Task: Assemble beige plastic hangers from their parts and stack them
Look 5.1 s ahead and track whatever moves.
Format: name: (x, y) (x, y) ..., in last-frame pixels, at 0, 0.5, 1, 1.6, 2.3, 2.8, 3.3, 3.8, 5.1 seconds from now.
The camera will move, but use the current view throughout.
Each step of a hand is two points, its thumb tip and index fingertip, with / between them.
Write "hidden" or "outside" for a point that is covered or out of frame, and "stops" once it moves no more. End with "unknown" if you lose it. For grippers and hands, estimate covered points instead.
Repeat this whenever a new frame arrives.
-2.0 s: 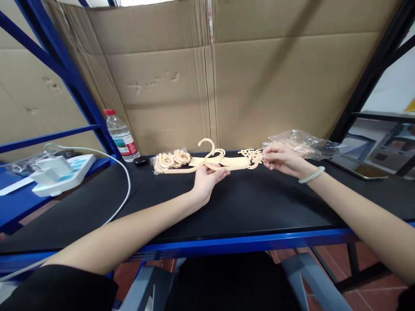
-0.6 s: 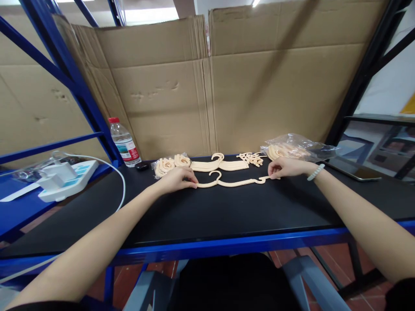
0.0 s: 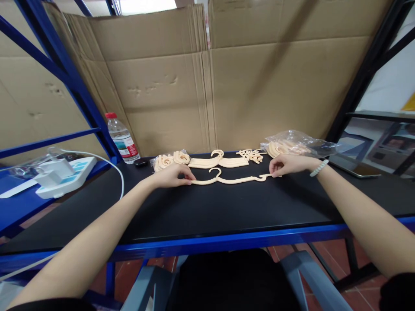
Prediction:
beige plastic hanger body: (220, 161) (220, 161) (219, 161) (219, 159) (219, 159) (217, 144) (217, 141) (202, 155) (201, 158)
beige hooked hanger end piece: hidden hidden hidden hidden (266, 147) (256, 135) (250, 141) (240, 149) (245, 152)
left hand: (192, 184)/(196, 182) (196, 170)/(199, 168) (200, 168)/(202, 169) (201, 164)/(202, 163) (201, 161)/(202, 160) (200, 155)/(199, 155) (203, 154)/(200, 151) (219, 161)/(218, 158) (221, 165)/(219, 161)
right hand: (273, 178)/(274, 176) (260, 151)/(260, 153) (251, 157)/(253, 158) (260, 153)/(259, 154) (258, 154)/(264, 156) (246, 144)/(252, 148) (240, 150)/(246, 150) (226, 162)/(230, 163) (239, 162)/(237, 159)

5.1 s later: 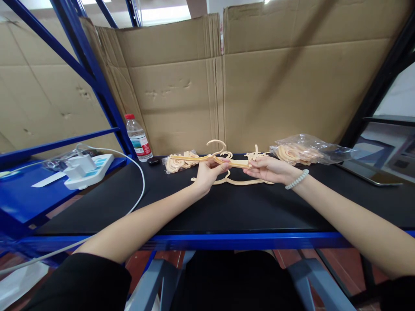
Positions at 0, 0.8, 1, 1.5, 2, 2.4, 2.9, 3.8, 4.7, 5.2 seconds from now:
beige plastic hanger body: (213, 158) (210, 158) (211, 159) (212, 157) (211, 156) (210, 155) (209, 156) (228, 154) (229, 180) (227, 180)
beige hooked hanger end piece: (255, 154) (256, 153) (255, 155) (256, 154) (260, 151) (263, 155) (265, 154) (275, 157) (276, 177) (273, 179)
left hand: (232, 165)/(230, 162) (230, 164)/(227, 161) (231, 165)/(229, 162) (231, 165)/(229, 162) (230, 163)/(227, 162) (229, 162)/(226, 161) (227, 162)/(226, 162) (205, 154)/(203, 151) (205, 184)/(204, 184) (197, 184)/(200, 181)
right hand: (248, 164)/(247, 161) (247, 165)/(250, 163) (248, 165)/(250, 161) (248, 166)/(251, 162) (246, 167)/(254, 165) (246, 166)/(254, 164) (262, 157)/(262, 156) (279, 163)/(279, 165) (285, 181)/(285, 180) (281, 185)/(282, 181)

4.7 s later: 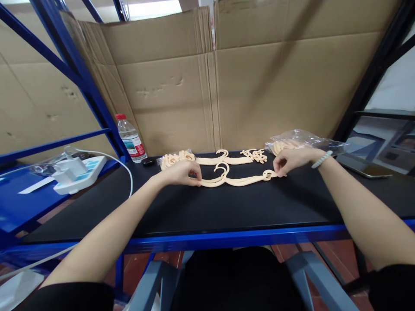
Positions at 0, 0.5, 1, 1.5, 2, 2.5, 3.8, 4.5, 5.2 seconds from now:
beige hanger with attached end piece: (228, 182) (228, 182) (227, 182) (231, 177) (231, 177) (231, 177) (228, 174) stops
beige hooked hanger end piece: (271, 174) (269, 176) (265, 174) (268, 170) (276, 170) (274, 171) (263, 173) (268, 177) (277, 160)
left hand: (200, 183)/(200, 183) (193, 184)/(196, 181) (206, 185)/(207, 182) (214, 180)/(216, 177) (196, 157)/(200, 152) (203, 179)/(206, 170) (255, 186)/(255, 178) (269, 184)/(261, 182) (265, 184)/(263, 185)
right hand: (280, 178)/(281, 176) (277, 181)/(277, 177) (267, 181)/(262, 176) (270, 175)/(268, 174) (268, 154)/(267, 152) (277, 172)/(267, 163) (264, 180)/(261, 176) (269, 179)/(271, 184) (269, 169)/(272, 165)

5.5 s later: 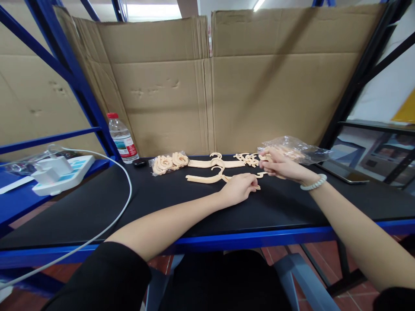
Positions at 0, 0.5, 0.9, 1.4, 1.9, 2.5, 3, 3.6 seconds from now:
beige hooked hanger end piece: (268, 155) (271, 148) (267, 154) (266, 168) (265, 169) (267, 169) (265, 168) (264, 174)
left hand: (254, 188)/(255, 189) (256, 187)/(256, 188) (253, 182)/(253, 182) (250, 181)/(250, 182) (249, 182)/(251, 184) (247, 181)/(250, 182) (252, 181)/(250, 182) (207, 177)/(207, 175)
right hand: (259, 164)/(261, 158) (266, 153)/(264, 151) (258, 168)/(260, 171) (258, 176)/(264, 177) (259, 181)/(264, 178) (254, 180)/(263, 177) (262, 170)/(264, 167) (259, 175)/(261, 172)

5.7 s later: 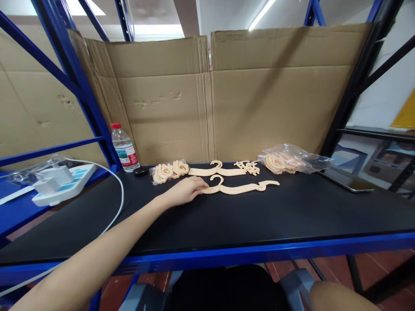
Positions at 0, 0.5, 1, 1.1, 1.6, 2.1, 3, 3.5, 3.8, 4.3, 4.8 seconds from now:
beige plastic hanger body: (217, 171) (217, 171) (217, 171) (217, 171) (217, 171) (218, 170) (222, 156) (213, 173) (212, 172) (208, 168) (208, 168)
left hand: (203, 191)/(210, 190) (204, 193)/(209, 191) (202, 193)/(207, 189) (200, 193)/(205, 189) (199, 191)/(203, 190) (198, 179)/(201, 176) (205, 167)/(207, 166) (224, 178)/(224, 175) (223, 180)/(222, 175) (220, 176)/(219, 172) (220, 176)/(219, 172)

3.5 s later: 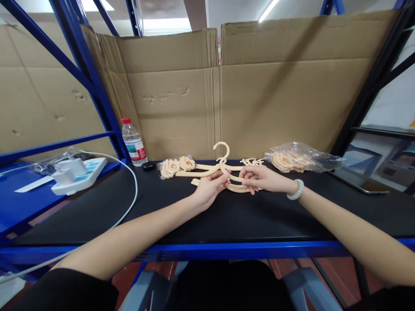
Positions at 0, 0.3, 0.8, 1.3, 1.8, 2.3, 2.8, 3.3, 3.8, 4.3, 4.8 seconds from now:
beige hooked hanger end piece: hidden hidden hidden hidden (271, 164) (264, 151) (262, 160) (261, 165) (260, 167) (262, 164) (264, 163)
right hand: (241, 181)/(242, 182) (264, 156)/(262, 159) (260, 168)/(268, 172) (264, 170)/(271, 172) (266, 173)/(273, 172) (268, 164)/(266, 162) (257, 169)/(259, 169) (255, 173)/(256, 174) (254, 177)/(258, 178) (254, 178)/(260, 176) (253, 178)/(260, 174)

